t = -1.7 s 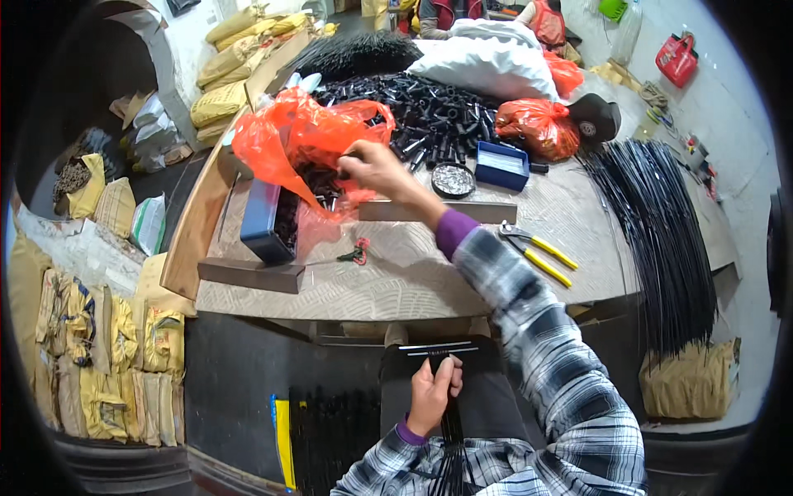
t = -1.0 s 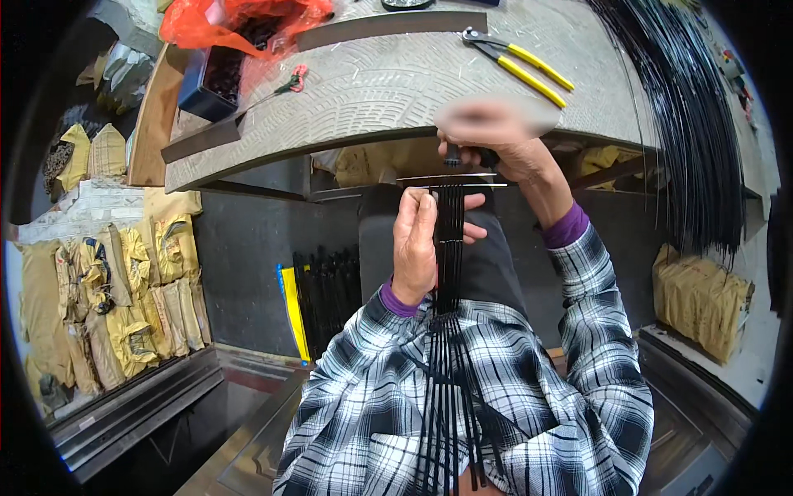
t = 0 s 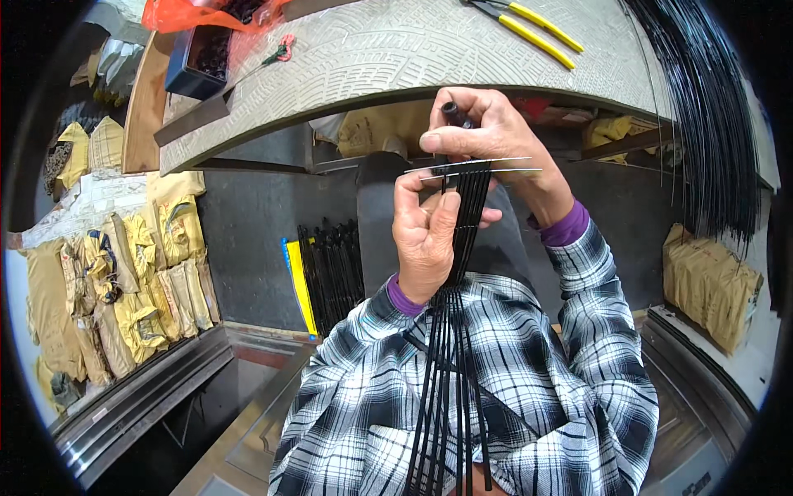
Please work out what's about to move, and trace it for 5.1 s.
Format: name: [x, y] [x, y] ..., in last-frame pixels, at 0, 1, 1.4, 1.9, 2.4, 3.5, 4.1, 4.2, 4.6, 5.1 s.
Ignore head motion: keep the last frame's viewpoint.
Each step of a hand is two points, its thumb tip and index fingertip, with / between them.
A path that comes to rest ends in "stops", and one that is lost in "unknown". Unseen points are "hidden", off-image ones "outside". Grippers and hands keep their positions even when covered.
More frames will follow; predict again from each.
bundle of black umbrella ribs with wires: [452, 291] [446, 294] [446, 294] [446, 295] [451, 294] [447, 299] [438, 295] stops
short black plastic umbrella runner: [441, 164] [417, 163] [412, 162] [410, 167] [396, 171] [388, 184] [436, 154] [432, 161] hidden hidden
long black plastic runner sleeve: [458, 119] [491, 207] [484, 207] [477, 194] [457, 206] [460, 223] [478, 101] [437, 129] [417, 119] hidden
left hand: [451, 194]/[441, 174] [433, 198]/[410, 167] [430, 199]/[404, 169] [416, 198]/[395, 175] [398, 197]/[398, 173] [389, 213]/[388, 184] [426, 180]/[425, 148] [425, 182]/[425, 157] stops
right hand: [425, 143]/[440, 141] [493, 164]/[487, 157] [484, 173]/[483, 139] [432, 207]/[430, 200] [415, 205]/[424, 174] [410, 221]/[413, 200] [496, 66]/[457, 86] [419, 92]/[403, 94] [409, 126]/[388, 91] unknown

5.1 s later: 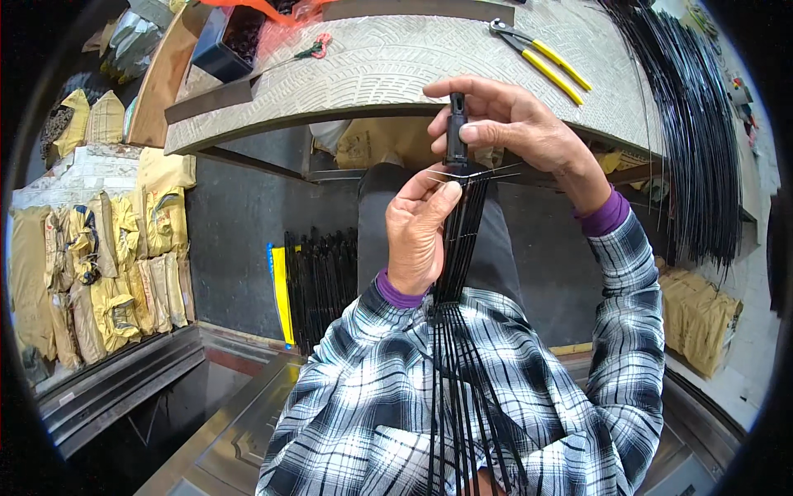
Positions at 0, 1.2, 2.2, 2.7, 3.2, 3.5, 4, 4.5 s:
bundle of black umbrella ribs with wires: [447, 299] [446, 304] [442, 304] [449, 300] [449, 305] [452, 303] [420, 198] [333, 178]
long black plastic runner sleeve: hidden [447, 137] [433, 138] [400, 148] [373, 156] [376, 157] [433, 118] [338, 128]
left hand: [453, 188]/[451, 165] [449, 188]/[440, 162] [435, 192]/[431, 164] [396, 197]/[408, 171] [379, 203]/[401, 176] [381, 205]/[403, 172] [373, 281]/[380, 196] [360, 174]/[342, 151]

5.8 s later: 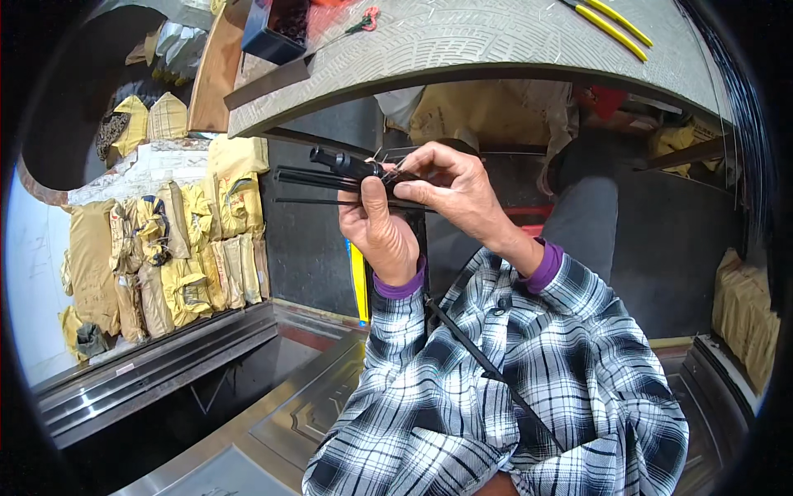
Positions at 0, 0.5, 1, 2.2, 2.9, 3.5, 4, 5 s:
bundle of black umbrella ribs with wires: [372, 190] [369, 193] [371, 200] [376, 222] [433, 154] [474, 211] [480, 220] [489, 293]
long black plastic runner sleeve: [346, 165] [347, 167] [356, 170] [372, 200] [454, 145] [492, 200] [498, 213] [522, 302]
yellow-handled end-cutting pliers: [603, 22] [603, 22] [603, 22] [603, 22] [588, 5] [574, 157] [578, 203] [580, 301]
left hand: [370, 180]/[367, 167] [364, 188]/[368, 167] [365, 195]/[382, 168] [392, 226]/[413, 191] [491, 160]/[473, 141] [508, 208]/[493, 196] [507, 222]/[485, 181] [521, 320]/[550, 263]
right hand: [400, 192]/[404, 182] [403, 191]/[404, 180] [405, 206]/[414, 191] [422, 213]/[432, 185] [591, 25]/[603, 16] [600, 144]/[570, 114] [592, 167]/[584, 162] [615, 337]/[586, 299]

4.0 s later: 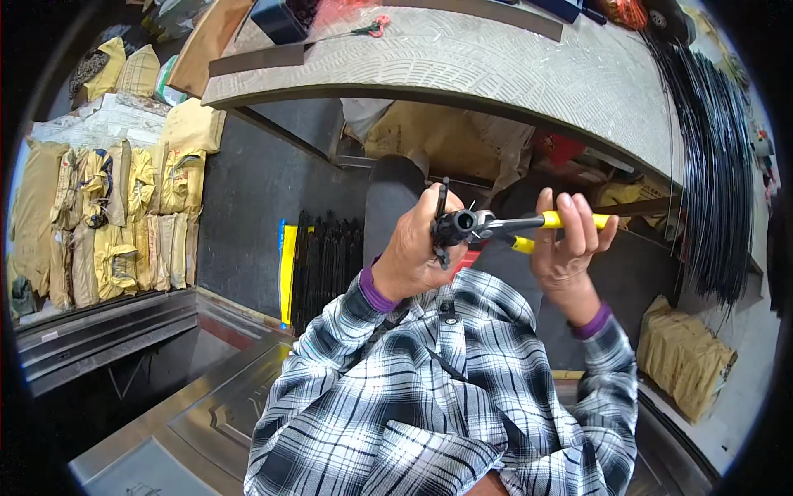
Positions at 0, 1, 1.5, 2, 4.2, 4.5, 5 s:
bundle of black umbrella ribs with wires: [440, 229] [440, 297] [413, 289] [436, 267] [377, 240] [381, 229] [378, 198]
long black plastic runner sleeve: [457, 226] [470, 308] [443, 275] [458, 249] [412, 233] [417, 218] [417, 176]
yellow-handled end-cutting pliers: [530, 228] [523, 312] [523, 293] [526, 253] [502, 267] [496, 226] [495, 228]
left hand: [463, 236]/[454, 195] [467, 326]/[500, 276] [460, 312]/[489, 262] [483, 286]/[487, 228] [439, 282]/[460, 222] [457, 256]/[452, 202] [398, 205]/[447, 185]
right hand: [546, 201]/[542, 195] [554, 346]/[526, 314] [548, 331]/[525, 270] [560, 274]/[548, 243] [526, 301]/[496, 250] [531, 246]/[514, 213] [524, 269]/[510, 251]

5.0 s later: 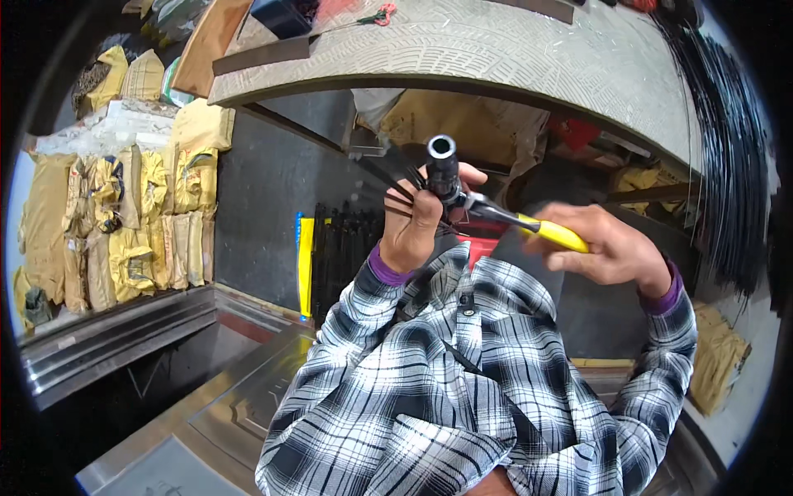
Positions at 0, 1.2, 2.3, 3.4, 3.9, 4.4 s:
bundle of black umbrella ribs with wires: [403, 192] [373, 164] [407, 190] [483, 220] [473, 235] [393, 202]
long black plastic runner sleeve: [442, 169] [404, 141] [424, 167] [526, 194] [512, 203] [426, 174]
yellow-handled end-cutting pliers: [523, 223] [475, 189] outside [645, 142] [651, 177] [529, 189]
left hand: [425, 202]/[473, 177] [399, 173]/[448, 161] [422, 173]/[451, 161] [523, 220]/[528, 185] [520, 231]/[520, 191] [432, 207]/[457, 166]
right hand: [551, 265]/[537, 245] [490, 226]/[477, 177] outside [529, 214]/[536, 200] [517, 222]/[528, 218] [534, 206]/[530, 191]

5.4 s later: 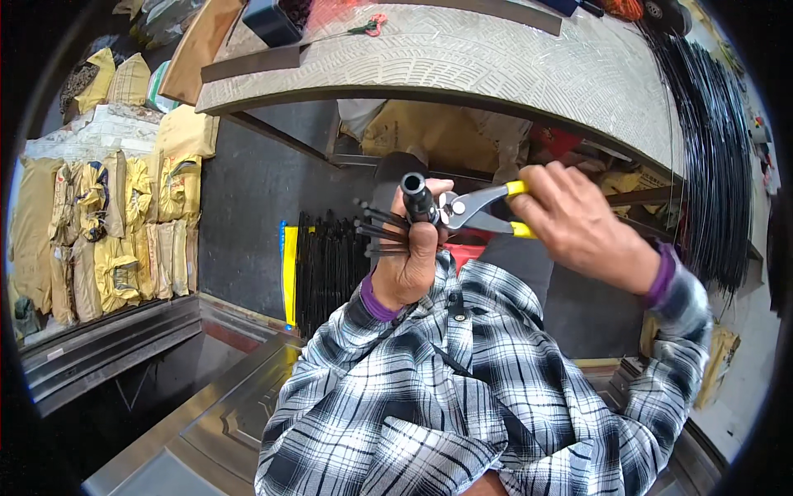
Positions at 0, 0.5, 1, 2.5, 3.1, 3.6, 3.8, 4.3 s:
bundle of black umbrella ribs with wires: [390, 231] [369, 235] [381, 197] [490, 194] [443, 161] [384, 170] [377, 165] [433, 122]
long black plastic runner sleeve: [419, 198] [418, 212] [409, 171] hidden hidden hidden hidden hidden
yellow-handled end-cutting pliers: [506, 210] [519, 235] [513, 172] [559, 76] [559, 76] [559, 76] [559, 76] hidden
left hand: [432, 227]/[445, 183] [414, 242]/[451, 213] [406, 193]/[431, 164] [497, 208]/[487, 165] [463, 177]/[455, 148] [393, 174]/[400, 168] [391, 175]/[390, 162] [442, 135]/[431, 105]
right hand: [542, 219]/[524, 199] [558, 268]/[535, 249] [536, 185]/[532, 162] [490, 206]/[486, 166] [450, 186]/[477, 173] [323, 20]/[310, 14] [323, 16]/[311, 8] [431, 37]/[428, 17]

